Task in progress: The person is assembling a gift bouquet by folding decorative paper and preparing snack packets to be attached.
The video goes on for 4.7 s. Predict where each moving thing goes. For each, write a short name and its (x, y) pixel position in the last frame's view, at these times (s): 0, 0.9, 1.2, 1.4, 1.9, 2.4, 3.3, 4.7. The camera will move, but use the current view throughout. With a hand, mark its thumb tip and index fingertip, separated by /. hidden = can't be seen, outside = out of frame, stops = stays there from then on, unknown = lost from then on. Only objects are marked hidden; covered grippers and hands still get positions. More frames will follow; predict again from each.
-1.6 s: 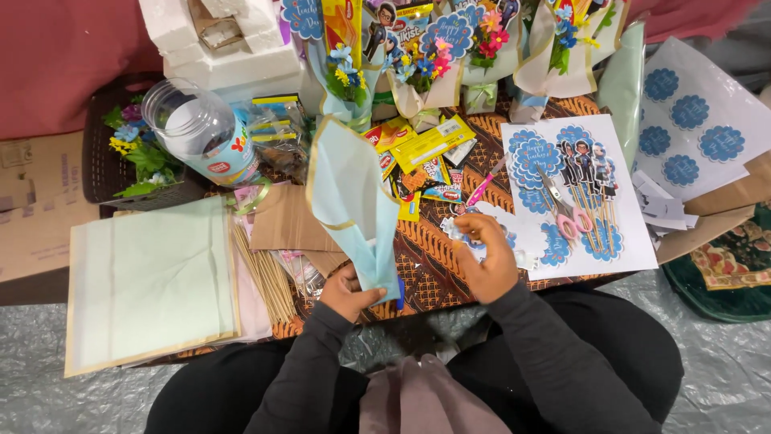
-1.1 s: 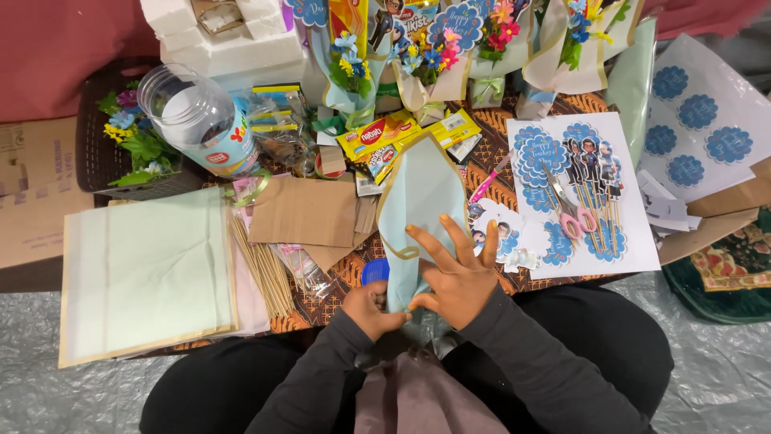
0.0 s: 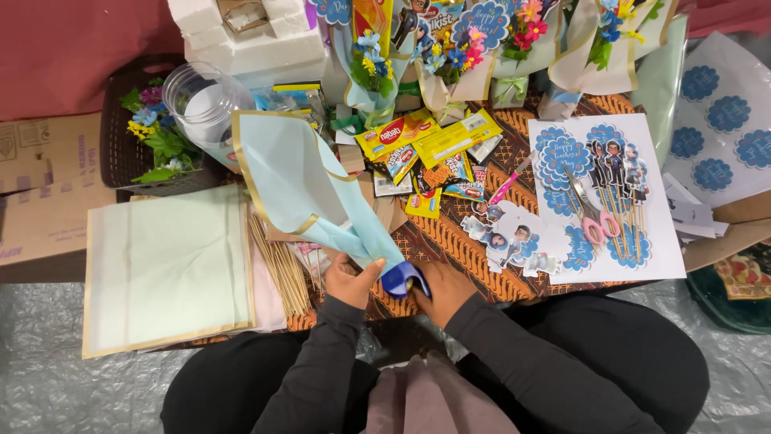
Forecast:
light blue gold-edged paper cone: (313, 195) (381, 185) (381, 185) (382, 184) (385, 180) (386, 180) (448, 197) (426, 169)
blue tape dispenser: (402, 280) hidden hidden hidden (432, 285) (434, 284) (436, 274) (436, 274)
left hand: (385, 262)/(366, 254) (433, 276)/(418, 255) (433, 278)/(418, 255) (433, 275)/(419, 253) (434, 273)/(416, 248) (436, 270)/(418, 246) (452, 302)/(429, 263) (424, 271)/(407, 260)
right hand: (413, 291)/(416, 261) (427, 287)/(432, 268) (431, 285)/(432, 268) (436, 289)/(440, 274) (445, 293)/(440, 287) (454, 297)/(450, 284) (449, 289)/(506, 205) (471, 273)/(471, 264)

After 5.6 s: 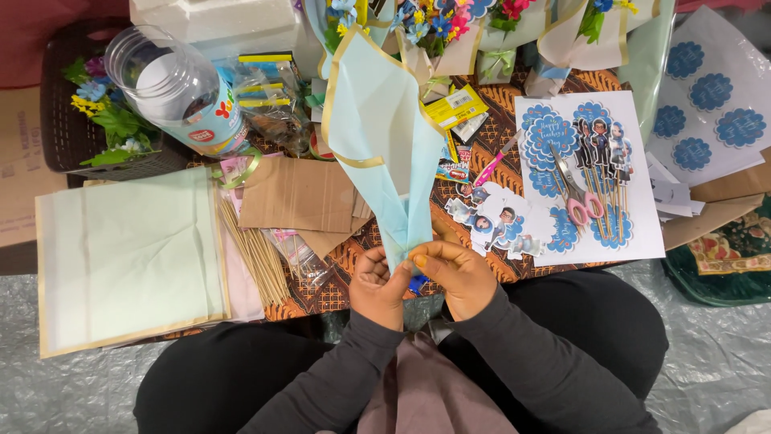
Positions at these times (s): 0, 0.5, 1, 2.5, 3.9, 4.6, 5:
light blue gold-edged paper cone: (385, 151) (385, 151) (387, 148) (421, 152) (320, 200) (218, 215) (80, 229)
blue tape dispenser: (417, 283) (417, 283) (417, 283) (417, 283) (417, 283) (391, 255) (404, 246)
left hand: (410, 260)/(390, 249) (411, 263)/(392, 251) (411, 267)/(392, 253) (416, 280)/(405, 253) (361, 303)/(335, 266) (301, 279)/(266, 261) (214, 268)/(184, 258)
right hand: (412, 260)/(410, 255) (410, 260)/(411, 251) (406, 259)/(409, 248) (423, 263)/(453, 213) (449, 316)/(443, 279) (408, 265)/(393, 228) (363, 248)/(353, 211)

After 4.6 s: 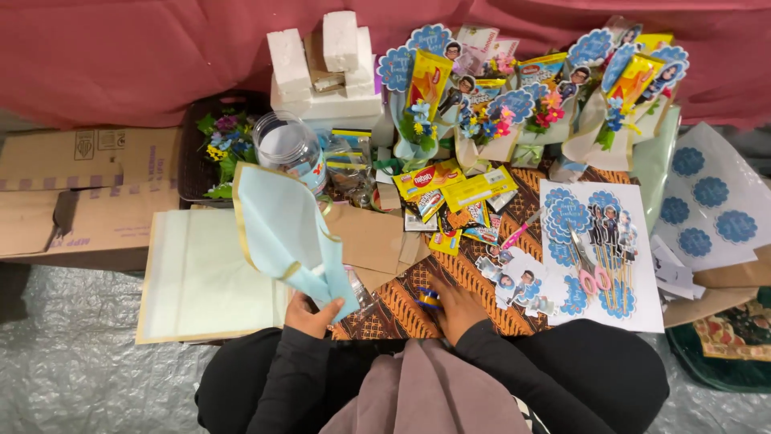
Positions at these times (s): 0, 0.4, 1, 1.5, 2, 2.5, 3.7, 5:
light blue gold-edged paper cone: (293, 241) (191, 235) (229, 237) (364, 225) (400, 227) (391, 234) (279, 271) (303, 251)
blue tape dispenser: (430, 299) (442, 291) (459, 279) stops
pink-handled scissors: (589, 270) (589, 270) (589, 270) (601, 268) (609, 265) (554, 270) stops
long yellow wafer packet: (478, 188) (478, 188) (478, 188) (478, 188) (478, 188) (478, 188) (483, 195) (271, 263)
left hand: (348, 306)/(320, 286) (279, 284)/(256, 271) (284, 304)/(278, 294) (392, 305)/(383, 280) (419, 304)/(403, 288) (407, 308)/(394, 293) (331, 301)/(316, 300) (291, 272)/(263, 255)
right hand: (439, 311)/(432, 276) (407, 288)/(405, 257) (563, 280)/(570, 270) (607, 284)/(620, 269) (618, 280)/(619, 278) (674, 273)/(672, 265) (508, 200)/(498, 181) (495, 245)/(493, 233)

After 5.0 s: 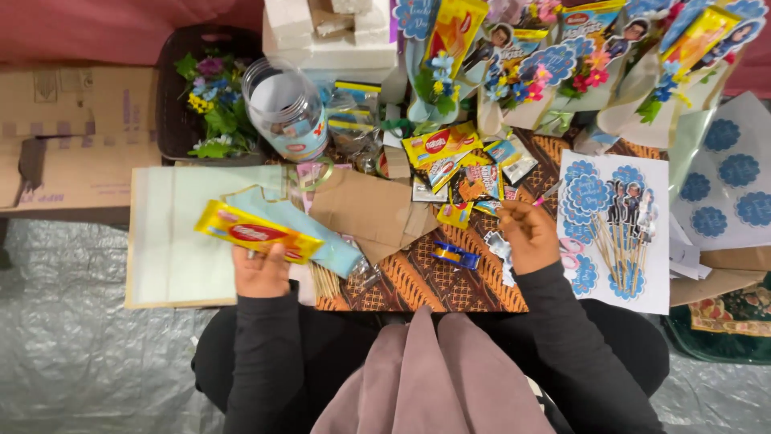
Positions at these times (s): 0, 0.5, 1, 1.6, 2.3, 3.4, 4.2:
long yellow wafer packet: (259, 233) (204, 255) (218, 255) (226, 257) (234, 252) (257, 234) (410, 219)
wooden skewer: hidden hidden hidden hidden hidden (385, 276) (455, 282)
left hand: (281, 243)/(249, 224) (194, 259)/(196, 226) (207, 260)/(207, 226) (220, 258)/(217, 226) (228, 252)/(224, 223) (251, 239)/(224, 222) (413, 241)/(406, 208)
right hand: (503, 220)/(503, 207) (343, 284)/(340, 274) (308, 274)/(319, 275) (303, 274)/(317, 267) (308, 287)/(319, 282) (399, 234)/(399, 198) (462, 304)/(445, 291)

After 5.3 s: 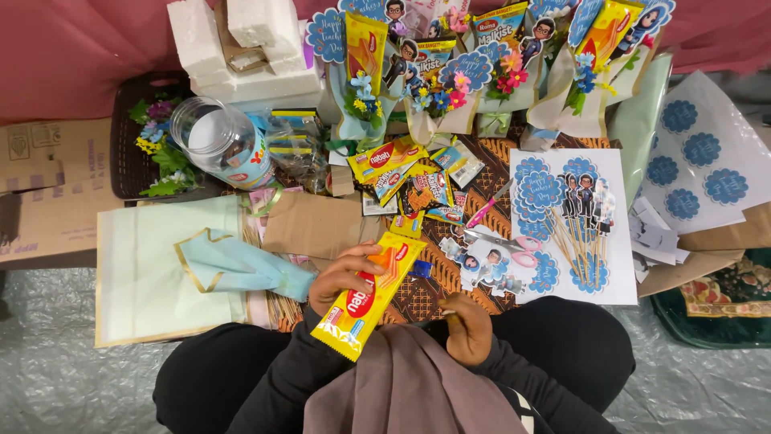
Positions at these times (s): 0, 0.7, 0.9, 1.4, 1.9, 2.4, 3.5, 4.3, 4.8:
long yellow wafer packet: (369, 295) (396, 303) (381, 253) (376, 244) (379, 247) (382, 242) (408, 248) (391, 224) (365, 226)
wooden skewer: (441, 299) (442, 297) (423, 287) (408, 291) (409, 297) (411, 296) (424, 292) (417, 277) (387, 279)
left hand: (385, 314)/(371, 290) (399, 299)/(394, 293) (380, 268)/(374, 249) (385, 265)/(371, 243) (386, 265)/(377, 245) (392, 253)/(380, 236) (416, 260)/(402, 238) (404, 233)/(389, 220) (374, 237)/(363, 222)
right hand: (449, 316)/(440, 305) (448, 310)/(441, 302) (429, 307)/(420, 294) (417, 308)/(411, 302) (419, 314)/(410, 313) (423, 304)/(408, 308) (422, 292)/(421, 275) (450, 277)/(452, 253) (573, 265)/(573, 254)

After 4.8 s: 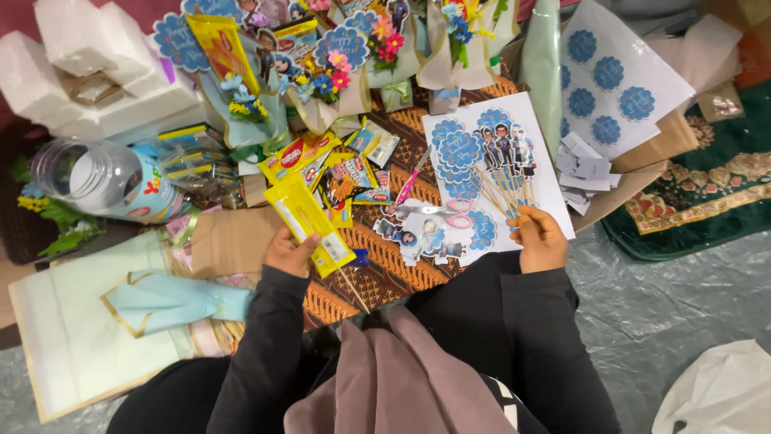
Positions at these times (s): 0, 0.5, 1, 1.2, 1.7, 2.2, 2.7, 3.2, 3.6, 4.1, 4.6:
long yellow wafer packet: (310, 225) (345, 214) (367, 225) (368, 225) (369, 225) (370, 223) (371, 222) (371, 225) (372, 224) (363, 222) (361, 246)
wooden skewer: (343, 275) (370, 269) (369, 282) (369, 282) (369, 282) (371, 279) (373, 279) (373, 280) (374, 280) (373, 278) (374, 305)
left hand: (320, 236)/(307, 222) (351, 222)/(344, 214) (369, 237)/(367, 217) (373, 238)/(369, 218) (378, 237)/(375, 218) (376, 234)/(374, 211) (376, 233)/(375, 212) (377, 234)/(375, 213) (376, 235)/(375, 215) (371, 236)/(365, 218) (374, 261)/(365, 239)
right hand: (525, 222)/(522, 211) (365, 268)/(367, 244) (368, 259)/(369, 243) (369, 261)/(370, 247) (377, 260)/(381, 254) (391, 266)/(398, 264) (393, 265)/(396, 267) (395, 266)/(401, 270) (391, 265)/(402, 260) (402, 239)/(409, 212) (352, 239)/(385, 157)

